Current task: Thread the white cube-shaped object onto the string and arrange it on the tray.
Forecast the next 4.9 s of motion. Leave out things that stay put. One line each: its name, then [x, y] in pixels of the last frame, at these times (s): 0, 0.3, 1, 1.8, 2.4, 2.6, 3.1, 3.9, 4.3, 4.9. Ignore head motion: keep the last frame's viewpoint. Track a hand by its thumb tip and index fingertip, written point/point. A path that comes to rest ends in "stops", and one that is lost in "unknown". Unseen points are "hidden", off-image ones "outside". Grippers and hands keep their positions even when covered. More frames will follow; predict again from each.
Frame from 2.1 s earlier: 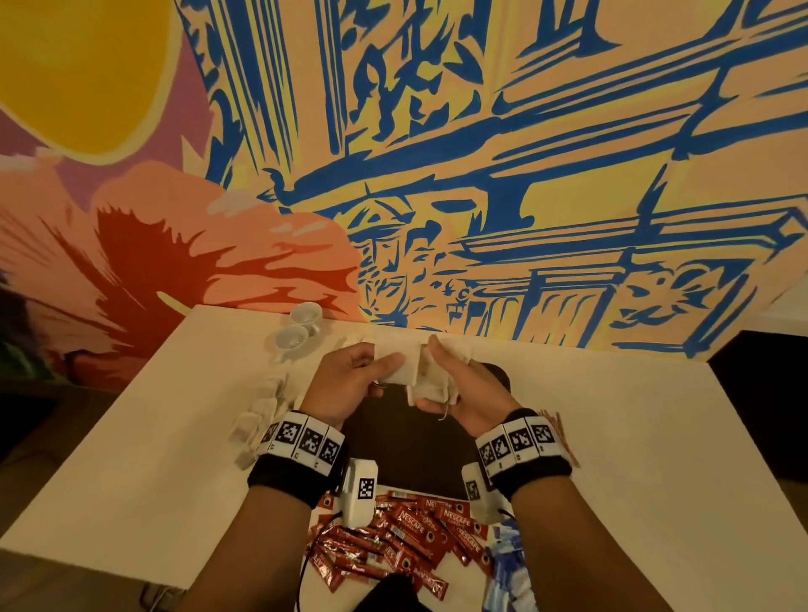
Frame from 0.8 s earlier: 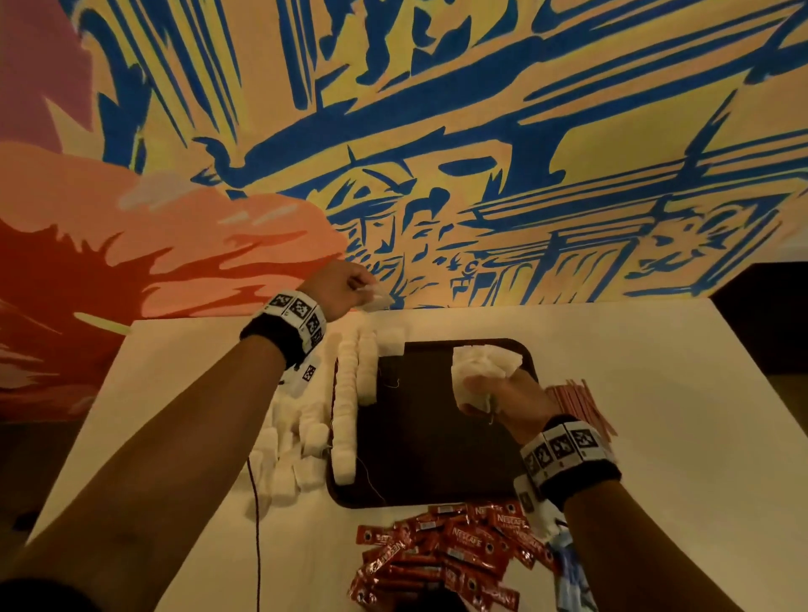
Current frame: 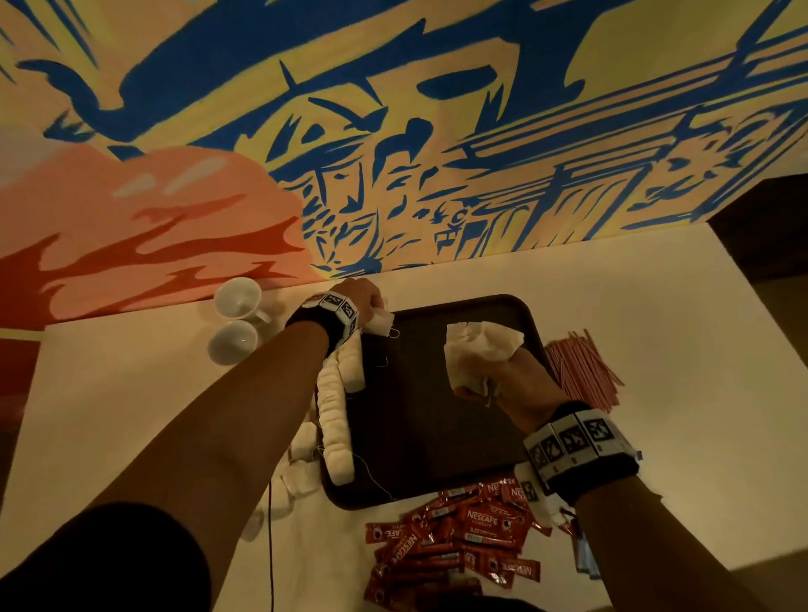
bunch of white tea bags: [477, 350] [483, 353] [489, 350] [587, 364] [617, 401] [636, 458] [670, 447] [670, 481] [668, 485] [647, 465]
white tea bag: hidden hidden hidden [523, 388] [574, 403] [609, 463] [609, 463] [606, 529] [612, 531] [601, 499]
left hand: [369, 309]/[378, 308] [366, 307]/[373, 303] [370, 293]/[368, 287] [555, 413]/[537, 373] [568, 447]/[572, 423] [575, 478]/[630, 473] [601, 480]/[604, 461] [637, 536]/[633, 516] [604, 511]/[610, 511] [570, 511]/[578, 469]
right hand: [461, 353]/[456, 344] [467, 356]/[462, 343] [476, 360]/[468, 332] [554, 378]/[535, 345] [628, 374]/[591, 372] [649, 396]/[571, 433] [657, 463]/[612, 405] [648, 506]/[591, 459] [643, 518]/[595, 456] [622, 493]/[573, 444]

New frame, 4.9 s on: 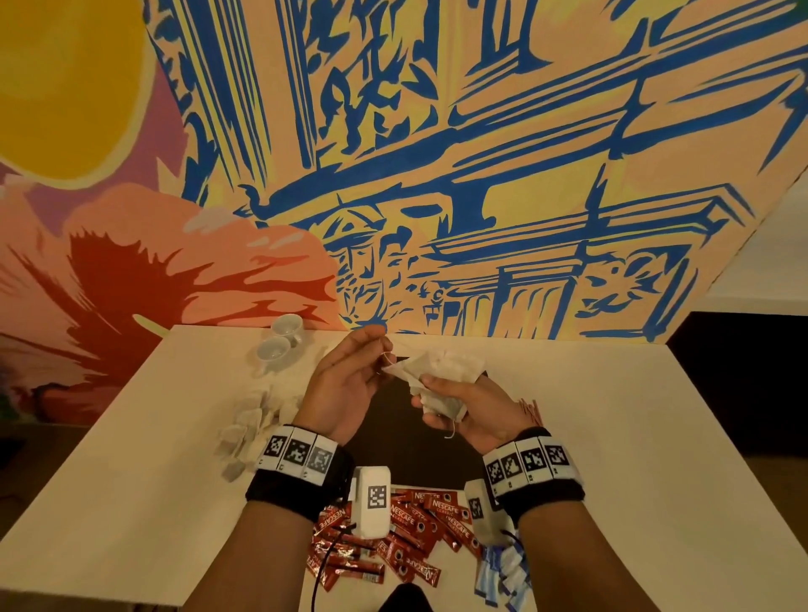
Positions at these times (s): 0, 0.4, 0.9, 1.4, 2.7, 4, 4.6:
bunch of white tea bags: [449, 377] [431, 368] [412, 354] [401, 346] [421, 366] [414, 353] [429, 363]
white tea bag: [409, 372] [398, 371] [376, 354] [363, 343] [369, 362] [358, 347] hidden
left hand: [377, 348]/[385, 330] [379, 356]/[390, 322] [321, 348]/[323, 330] [362, 344]/[359, 348] [367, 356]/[370, 349] [366, 327]/[367, 327] [399, 351]/[400, 344]
right hand: [423, 376]/[416, 365] [401, 369]/[399, 357] [390, 346]/[391, 333] [381, 338]/[381, 331] [405, 361]/[413, 360] [404, 350]/[407, 342] [405, 362]/[407, 344]

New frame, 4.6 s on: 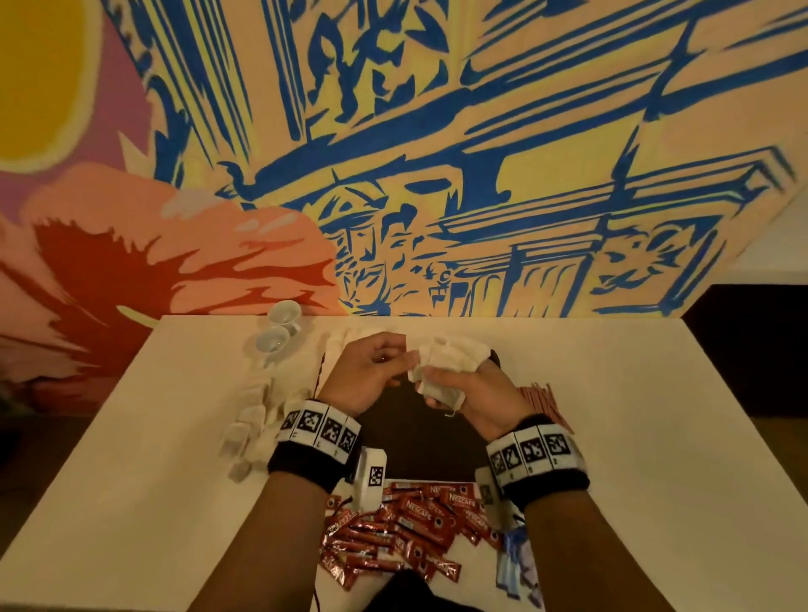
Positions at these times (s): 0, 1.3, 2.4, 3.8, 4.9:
bunch of white tea bags: [449, 366] [467, 381] [425, 379] [414, 366] [394, 352]
white tea bag: [420, 356] [428, 374] [359, 308] [375, 353] [371, 340]
left hand: [415, 354]/[415, 344] [406, 373]/[410, 346] [349, 305]/[359, 302] [371, 339]/[380, 341] [374, 363]/[371, 363]
right hand: [423, 367]/[423, 344] [442, 364]/[435, 360] [398, 370]/[403, 370] [407, 366]/[404, 361] [392, 354]/[395, 361]

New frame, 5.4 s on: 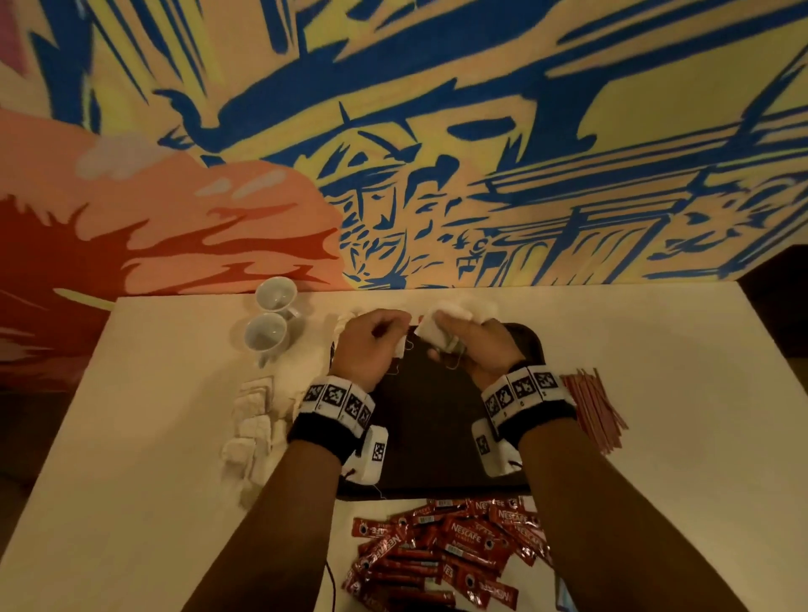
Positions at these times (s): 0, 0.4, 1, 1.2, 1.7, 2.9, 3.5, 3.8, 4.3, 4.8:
bunch of white tea bags: [444, 327] [520, 318] [607, 353] [639, 359] [674, 377] [528, 400] [478, 379] [471, 364] [474, 373] [483, 377]
white tea bag: hidden [482, 345] [531, 377] [562, 381] [611, 393] [428, 365] [376, 332] [391, 340] [396, 341] [394, 348]
left hand: [404, 317]/[410, 316] [475, 356]/[467, 334] [509, 380]/[509, 370] [536, 390]/[517, 366] [571, 404]/[548, 370] [426, 353]/[420, 348] [370, 325]/[375, 327] [383, 338]/[388, 334] [383, 341]/[394, 340] [373, 315]/[384, 302]
right hand: [436, 317]/[438, 323] [475, 321]/[475, 306] [611, 330]/[591, 330] [607, 330]/[581, 348] [610, 378]/[588, 358] [519, 360]/[493, 378] [467, 394]/[464, 367] [459, 367]/[457, 352] [461, 377]/[459, 361] [469, 383]/[469, 364]

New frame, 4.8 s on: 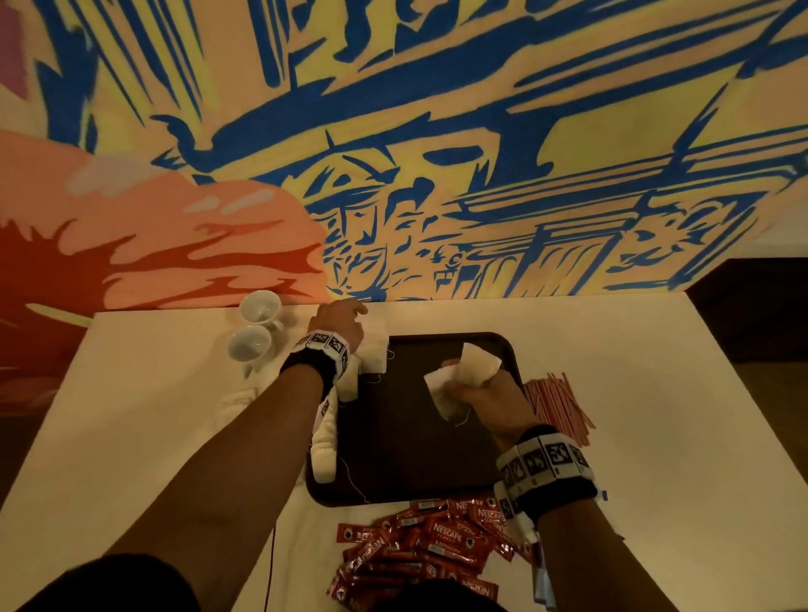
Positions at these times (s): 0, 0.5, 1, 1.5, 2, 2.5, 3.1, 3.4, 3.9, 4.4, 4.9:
bunch of white tea bags: [460, 379] [490, 375] [522, 407] [552, 419] [523, 445] [461, 415] [426, 430] [415, 477] [410, 467] [443, 440] [443, 394]
white tea bag: hidden hidden [503, 455] [518, 465] [491, 467] [410, 460] [332, 455] [297, 443] [338, 495] [385, 442] [384, 394]
left hand: [356, 325]/[366, 313] [406, 348]/[410, 340] [510, 450]/[503, 437] [490, 451]/[486, 442] [458, 443]/[458, 431] [357, 457]/[390, 441] [322, 421]/[329, 408] [291, 417]/[306, 399] [345, 462]/[357, 447] [301, 408]/[304, 398] [382, 388]/[380, 380]
right hand: [447, 385]/[447, 367] [473, 386]/[471, 363] [498, 423]/[488, 408] [561, 391]/[527, 402] [515, 385]/[462, 439] [417, 422]/[402, 405] [392, 403]/[379, 401] [369, 465]/[369, 464] [358, 464]/[354, 453] [395, 439]/[397, 419] [417, 375]/[404, 385]

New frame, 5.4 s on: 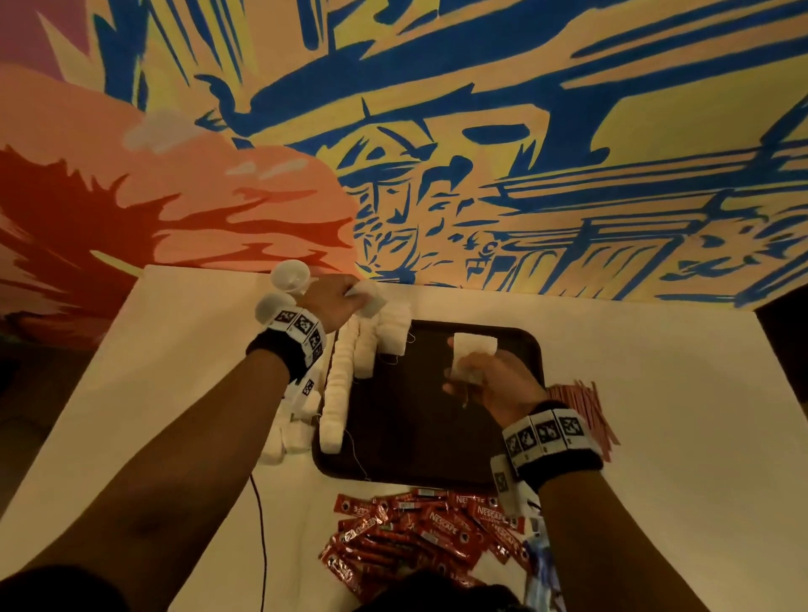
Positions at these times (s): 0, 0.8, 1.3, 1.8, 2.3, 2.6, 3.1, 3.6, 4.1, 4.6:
bunch of white tea bags: [472, 355] [464, 346] [461, 346] [439, 363] [382, 404] [365, 411] [364, 471] hidden hidden hidden
white tea bag: [367, 298] [396, 340] [395, 341] [393, 344] [393, 344] [393, 344] [393, 344] [393, 344] [393, 344] hidden
left hand: [368, 298]/[362, 303] [397, 340]/[397, 330] [392, 334]/[395, 324] [399, 328]/[402, 328] [377, 396]/[379, 397] [361, 438]/[353, 431] [369, 488]/[376, 470] unknown
right hand: [457, 363]/[449, 350] [454, 356]/[454, 348] [463, 359]/[455, 346] [448, 386]/[430, 362] [384, 429]/[379, 414] [379, 442]/[378, 425] [390, 497]/[383, 482] unknown

